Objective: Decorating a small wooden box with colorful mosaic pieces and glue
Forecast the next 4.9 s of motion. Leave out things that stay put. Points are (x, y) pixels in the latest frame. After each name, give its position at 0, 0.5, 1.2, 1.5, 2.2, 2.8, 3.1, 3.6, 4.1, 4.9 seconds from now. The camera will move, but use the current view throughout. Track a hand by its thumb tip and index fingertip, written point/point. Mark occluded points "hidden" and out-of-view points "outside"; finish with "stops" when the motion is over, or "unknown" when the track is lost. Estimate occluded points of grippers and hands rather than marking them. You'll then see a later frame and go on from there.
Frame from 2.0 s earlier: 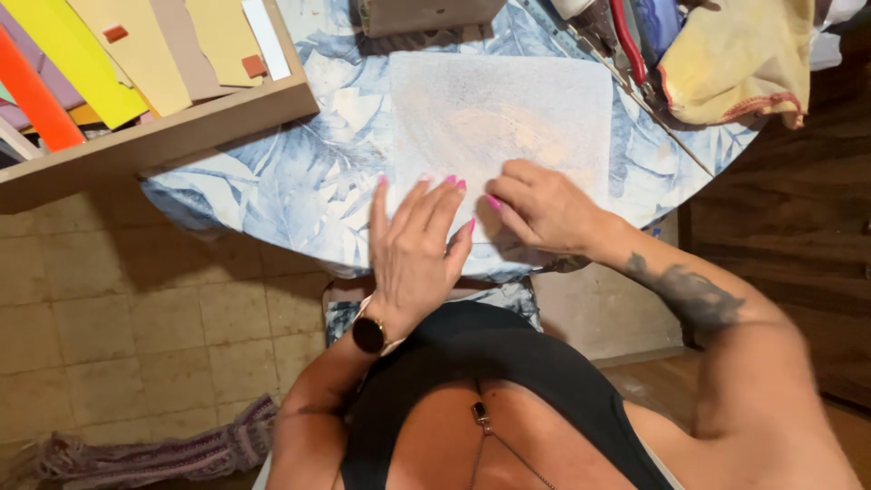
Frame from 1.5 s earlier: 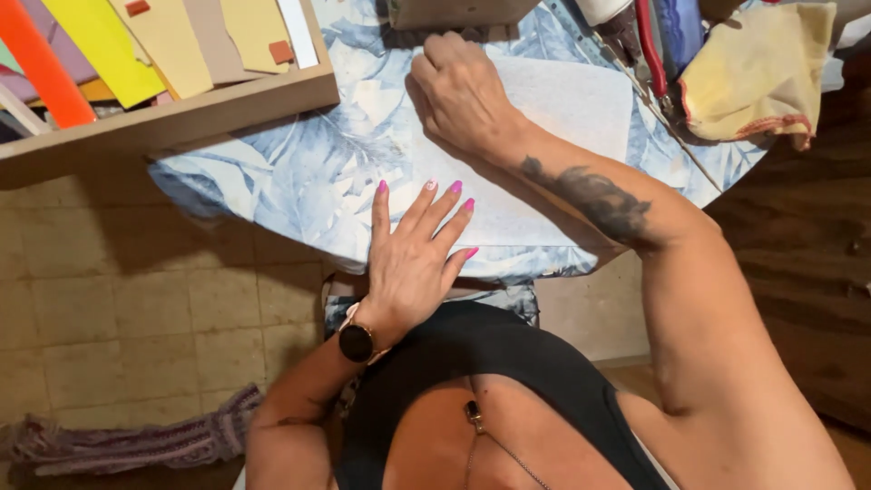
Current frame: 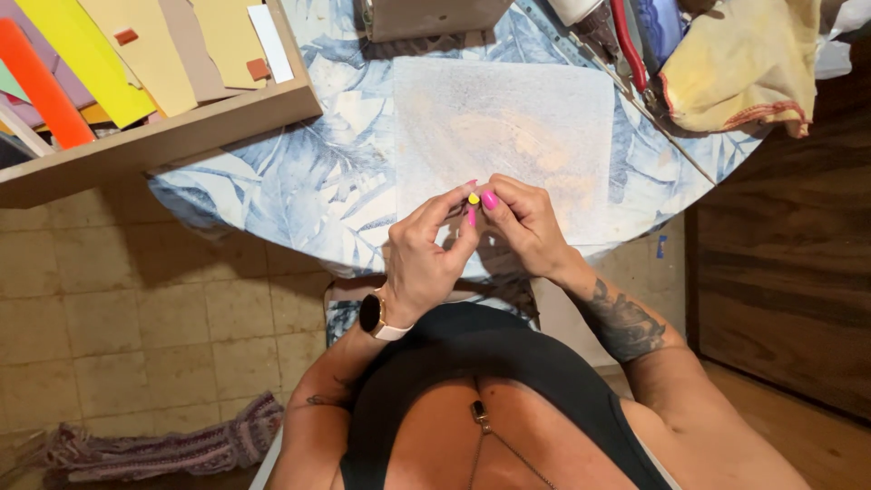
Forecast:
small yellow mosaic piece: (474, 199) (471, 205) hidden hidden hidden (472, 195) (472, 195) (486, 194) (499, 193) (501, 193)
left hand: (467, 214)/(471, 186) (471, 212)/(475, 186) (461, 220)/(458, 196) (451, 243)/(447, 211) (462, 259)/(447, 215) (471, 217)/(466, 184) (475, 210)/(477, 186) (445, 231)/(439, 206) (469, 224)/(463, 192) (489, 206)/(497, 185)
right hand: (486, 195)/(473, 215) (477, 194)/(471, 223) (463, 192)/(460, 202) (424, 107)/(439, 117) (458, 199)/(469, 189) (478, 195)/(474, 210) (475, 192)/(470, 212) (426, 150)/(445, 156) (505, 197)/(506, 201) (513, 194)/(493, 208)

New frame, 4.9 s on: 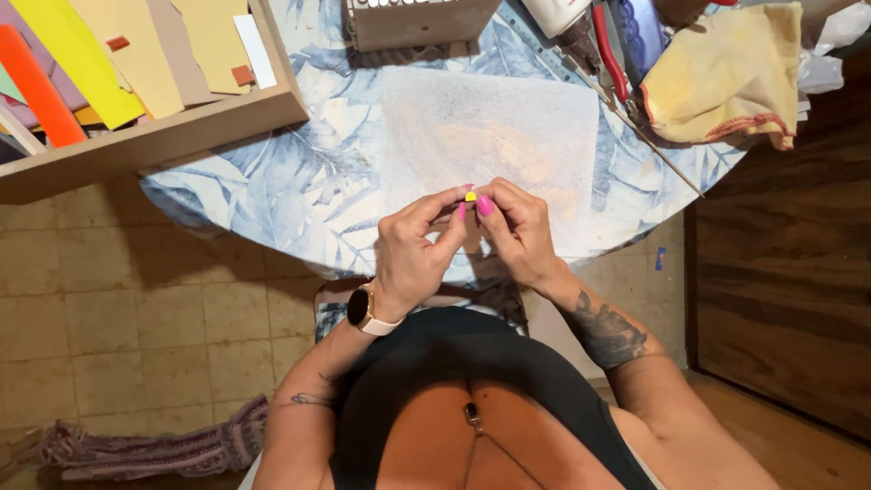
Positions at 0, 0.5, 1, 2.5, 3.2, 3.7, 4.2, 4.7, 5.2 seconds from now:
small yellow mosaic piece: (471, 197) (487, 178) hidden (452, 37) (444, 34) (443, 35) (445, 35) (466, 57) (455, 37)
white glue bottle: (558, 15) (558, 15) (558, 15) outside outside outside outside outside outside
left hand: (459, 209)/(467, 189) (492, 204)/(485, 175) (495, 102)/(492, 96) (454, 47)/(442, 33) (453, 43)/(437, 30) (454, 43)/(436, 34) (454, 42)/(436, 36) (475, 73)/(458, 63) (456, 38)/(460, 65)
right hand: (482, 198)/(465, 212) (492, 183)/(490, 168) (511, 79)/(500, 59) outside outside outside outside outside outside

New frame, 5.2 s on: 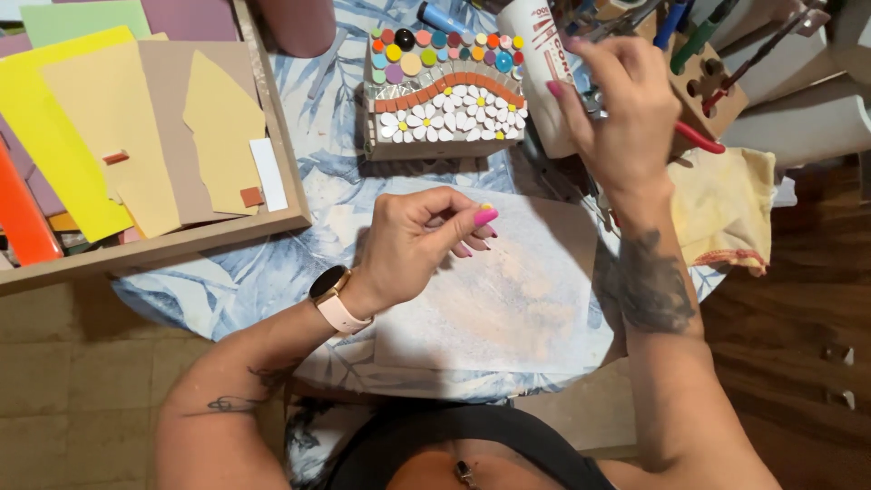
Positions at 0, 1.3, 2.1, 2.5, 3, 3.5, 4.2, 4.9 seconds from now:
small yellow mosaic piece: (486, 207) (467, 136) (506, 124) (462, 137) stops
left hand: (489, 212)/(487, 229) (457, 187)/(454, 166) (463, 177)/(461, 208) (446, 205)/(454, 178) (452, 204)/(450, 180) (454, 208)/(453, 182) stops
right hand: (551, 86)/(574, 56) (471, 134)/(470, 128) (506, 125)/(512, 114) (462, 135)/(462, 127) (455, 137)/(457, 132) (453, 137)/(461, 135) stops

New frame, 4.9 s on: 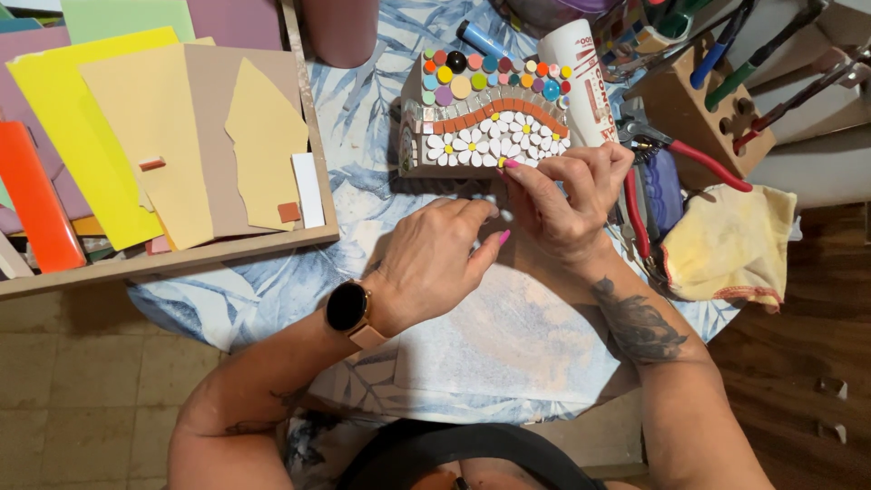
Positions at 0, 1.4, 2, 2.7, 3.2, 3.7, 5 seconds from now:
long wooden skewer: hidden hidden hidden (670, 273) (796, 329) (582, 177) hidden
left hand: (497, 240)/(494, 216) (527, 246)/(514, 251) (558, 250)/(498, 265) (535, 198)/(493, 117) (522, 199)/(477, 102) (534, 319)/(462, 256) (529, 196)/(466, 140)
right hand: (502, 169)/(513, 169) (774, 136)/(791, 84) (676, 254)/(684, 252) (673, 296)/(686, 285) (823, 383)/(830, 366) (520, 220)/(614, 177) (840, 125)/(773, 129)

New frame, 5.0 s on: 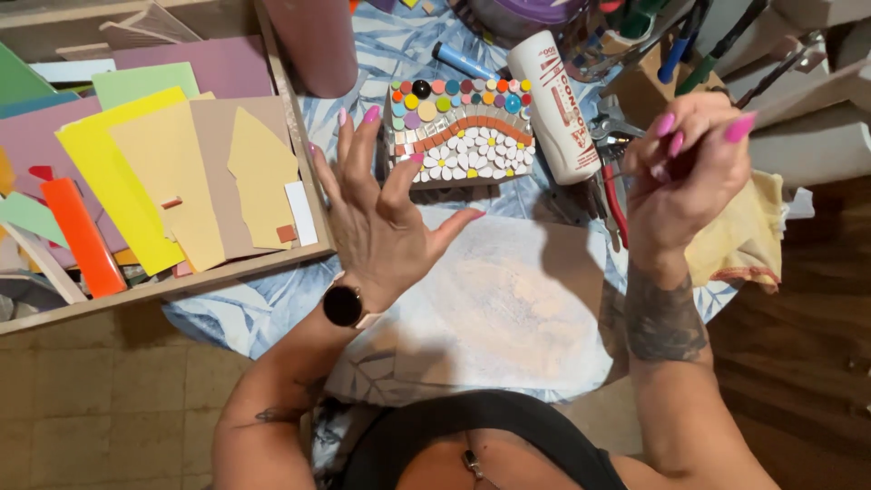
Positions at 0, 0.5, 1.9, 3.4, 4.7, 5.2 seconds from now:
long wooden skewer: hidden (711, 88) (664, 117) (656, 129) (649, 144) (650, 154)
left hand: (484, 208)/(412, 168) (487, 177)/(425, 147) (483, 177)/(416, 141) stops
right hand: (723, 133)/(676, 138) (671, 114)/(635, 125) (568, 138)/(550, 149) (564, 143)/(546, 153) (561, 152)/(541, 157) (561, 157)/(539, 160)

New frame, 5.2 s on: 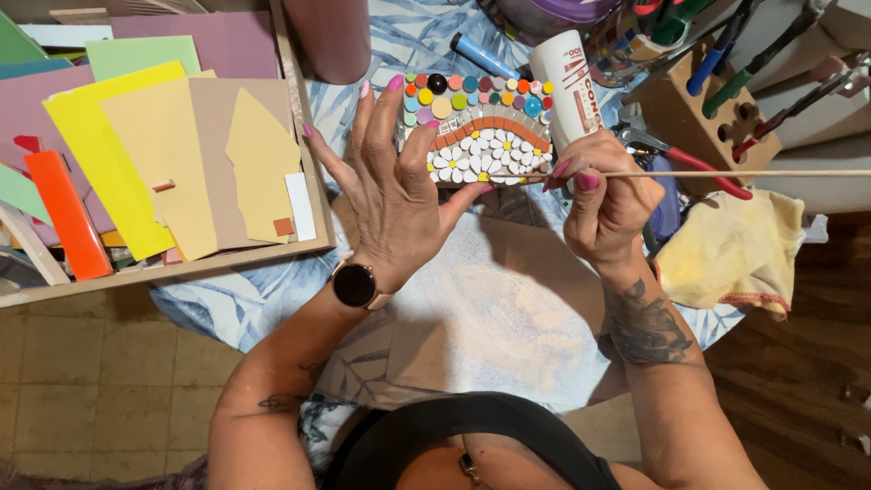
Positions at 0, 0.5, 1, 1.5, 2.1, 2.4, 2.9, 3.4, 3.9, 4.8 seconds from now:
long wooden skewer: (687, 174) (682, 176) (684, 185) (686, 186) (687, 191) (688, 192) hidden hidden hidden hidden
left hand: (491, 181)/(432, 130) (489, 184)/(432, 131) (491, 184)/(430, 130) (491, 182)/(431, 130) (490, 184)/(435, 133) (501, 198)/(445, 138) (441, 226)/(439, 212) (428, 232)/(394, 249) (353, 203)/(368, 214) (374, 291)/(360, 208)
right hand: (589, 169)/(562, 169) (586, 170)/(560, 169) (582, 175)/(557, 176) (580, 176)/(558, 175) (579, 179)/(556, 176) (580, 179)/(556, 179) (671, 161)/(656, 189) (554, 198)/(572, 179) (479, 194)/(491, 175) (467, 186)/(474, 174)

